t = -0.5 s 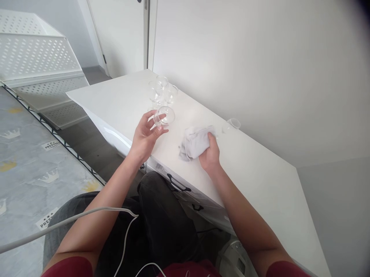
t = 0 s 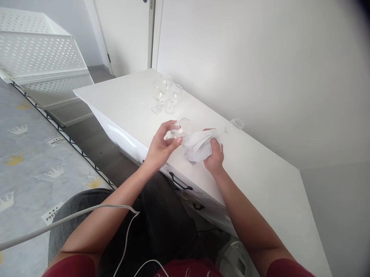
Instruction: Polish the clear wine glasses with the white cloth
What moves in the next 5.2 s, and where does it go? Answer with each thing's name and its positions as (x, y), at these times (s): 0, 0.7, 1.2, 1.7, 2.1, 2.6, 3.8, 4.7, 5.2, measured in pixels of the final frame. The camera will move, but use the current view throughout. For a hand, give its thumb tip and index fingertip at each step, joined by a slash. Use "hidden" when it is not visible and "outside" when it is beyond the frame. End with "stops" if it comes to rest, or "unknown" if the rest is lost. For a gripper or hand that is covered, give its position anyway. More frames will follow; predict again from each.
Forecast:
white cloth: (200, 145) (185, 141) (199, 144) (187, 148) (189, 153) (194, 150) (196, 146) (202, 150) (201, 151)
clear wine glass: (179, 131) (166, 123) (162, 125) (176, 146) (180, 148) (182, 146) (186, 141) (196, 143) (200, 145)
left hand: (183, 138)/(178, 124) (169, 130)/(162, 114) (172, 133)/(163, 115) (182, 149)/(188, 139) (185, 157)/(184, 140) (186, 156)/(181, 139) (179, 143)/(178, 143) (192, 152)/(187, 157) (195, 154)/(189, 161)
right hand: (211, 137)/(202, 136) (195, 148)/(189, 141) (209, 131)/(204, 132) (185, 158)/(191, 130) (188, 157)/(190, 130) (193, 151)/(194, 130) (202, 144)/(203, 136) (211, 149)/(195, 148) unknown

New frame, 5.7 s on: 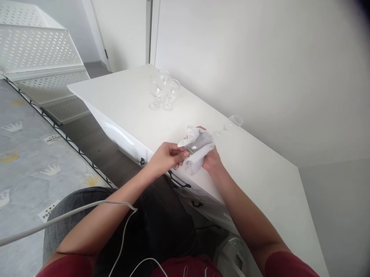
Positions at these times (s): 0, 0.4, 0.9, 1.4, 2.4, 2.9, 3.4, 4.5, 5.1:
white cloth: (197, 148) (203, 150) (198, 148) (199, 145) (209, 142) (191, 154) (192, 152) (187, 141) (196, 147)
clear wine glass: (195, 145) (201, 149) (195, 151) (199, 150) (199, 146) (193, 140) (188, 135) (175, 172) (189, 181)
left hand: (192, 154)/(187, 160) (193, 159)/(191, 165) (179, 159)/(180, 164) (190, 155)/(188, 161) (195, 152)/(191, 157) (197, 153)/(194, 159) (179, 146)/(175, 130) (195, 192)/(183, 167) (195, 190)/(209, 193)
right hand: (206, 148)/(198, 132) (212, 154)/(204, 134) (198, 144)/(198, 139) (212, 136)/(199, 135) (215, 134)/(201, 130) (189, 150)/(184, 140) (190, 148)/(184, 149) (193, 136)/(186, 137) (198, 138)/(197, 152)

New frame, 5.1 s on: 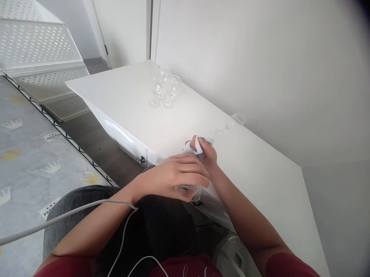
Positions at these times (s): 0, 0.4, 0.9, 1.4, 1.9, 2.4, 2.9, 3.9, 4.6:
white cloth: (197, 146) (204, 148) (194, 146) (174, 162) (172, 154) (174, 153) (193, 138) (211, 133) (211, 133)
clear wine glass: (190, 182) (186, 160) (190, 172) (168, 142) (177, 140) (179, 131) (205, 118) (230, 117) (231, 117)
left hand: (196, 191)/(210, 195) (197, 170)/(196, 152) (202, 178)/(209, 168) (189, 149)/(173, 129) (190, 149)/(177, 128) (183, 140)/(171, 115) (173, 131)/(173, 126) (176, 133)/(174, 131) (176, 133)/(176, 133)
right hand: (199, 137)/(198, 152) (203, 138)/(199, 151) (188, 143)/(193, 151) (173, 162)/(165, 153) (173, 157)/(168, 146) (174, 158)/(168, 146) (192, 141)/(191, 130) (209, 134)/(213, 127) (208, 135)/(214, 128)

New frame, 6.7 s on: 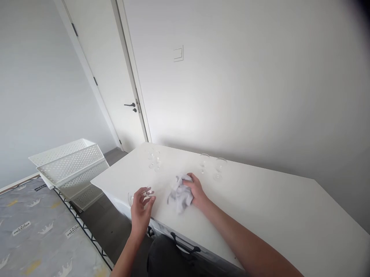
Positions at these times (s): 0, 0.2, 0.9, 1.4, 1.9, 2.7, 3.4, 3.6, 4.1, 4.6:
white cloth: (181, 192) (185, 189) (191, 185) (166, 199) (171, 201) (167, 200) (176, 194) (170, 199) (172, 197) (170, 201)
clear wine glass: (148, 195) (148, 198) (145, 198) (151, 200) (155, 201) (155, 203) (161, 201) (156, 203) (155, 204) (154, 205)
left hand: (154, 195)/(147, 188) (157, 199)/(149, 192) (156, 200)/(150, 193) (162, 203)/(156, 193) (161, 200)/(158, 195) (161, 200)/(160, 193) (163, 203)/(162, 198) (158, 200)/(159, 203) (152, 201)/(153, 207) (149, 201)/(150, 207)
right hand: (184, 180)/(188, 178) (190, 183)/(192, 179) (192, 179)/(198, 172) (167, 210)/(172, 178) (168, 207)/(168, 186) (165, 208)/(164, 189) (171, 196)/(174, 184) (167, 208)/(166, 190) (169, 197)/(169, 183) (166, 207)/(166, 193)

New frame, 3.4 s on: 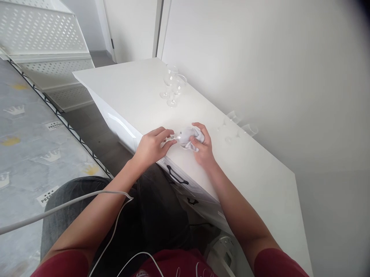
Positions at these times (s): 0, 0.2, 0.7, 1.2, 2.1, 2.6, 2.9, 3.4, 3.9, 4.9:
white cloth: (192, 138) (185, 140) (186, 139) (185, 141) (186, 143) (188, 144) (189, 141) (192, 135) (192, 137) (206, 129)
clear wine glass: (182, 138) (177, 138) (177, 138) (176, 139) (177, 141) (180, 144) (179, 140) (182, 132) (181, 134) (171, 132)
left hand: (177, 140)/(175, 135) (174, 136)/(170, 138) (168, 133)/(166, 140) (165, 133)/(163, 138) (170, 142)/(177, 133) (173, 147)/(181, 141) (169, 138)/(174, 130) (174, 137)/(172, 125) (110, 118)/(119, 120) (166, 135)/(163, 135)
right hand: (188, 137)/(191, 126) (180, 147)/(183, 129) (186, 137)/(186, 123) (180, 145)/(180, 132) (183, 145)/(184, 129) (184, 150)/(183, 130) (180, 150)/(186, 132) (187, 139)/(193, 126) (185, 139)/(189, 127) (205, 133)/(211, 124)

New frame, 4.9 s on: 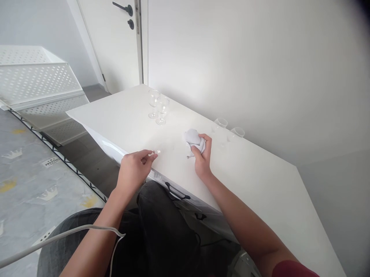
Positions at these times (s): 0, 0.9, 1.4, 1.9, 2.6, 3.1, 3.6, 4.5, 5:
white cloth: (194, 142) (169, 160) (185, 151) (184, 150) (179, 160) (186, 153) (178, 163) (184, 170) (185, 151)
clear wine glass: (162, 150) (169, 164) (178, 164) (178, 154) (176, 162) (181, 159) (179, 149) (167, 165) (158, 157)
left hand: (158, 154)/(155, 155) (164, 168)/(161, 175) (169, 170)/(169, 167) (171, 160)/(171, 164) (168, 164)/(169, 169) (178, 164)/(175, 173) (181, 168)/(173, 162) (174, 170)/(170, 154) (170, 167)/(157, 147)
right hand: (193, 146)/(198, 136) (164, 176)/(163, 162) (208, 139)/(186, 146) (193, 153)/(185, 135) (172, 174)/(175, 154) (198, 144)/(183, 140) (177, 163)/(171, 155) (174, 174)/(170, 165) (184, 151)/(190, 147)

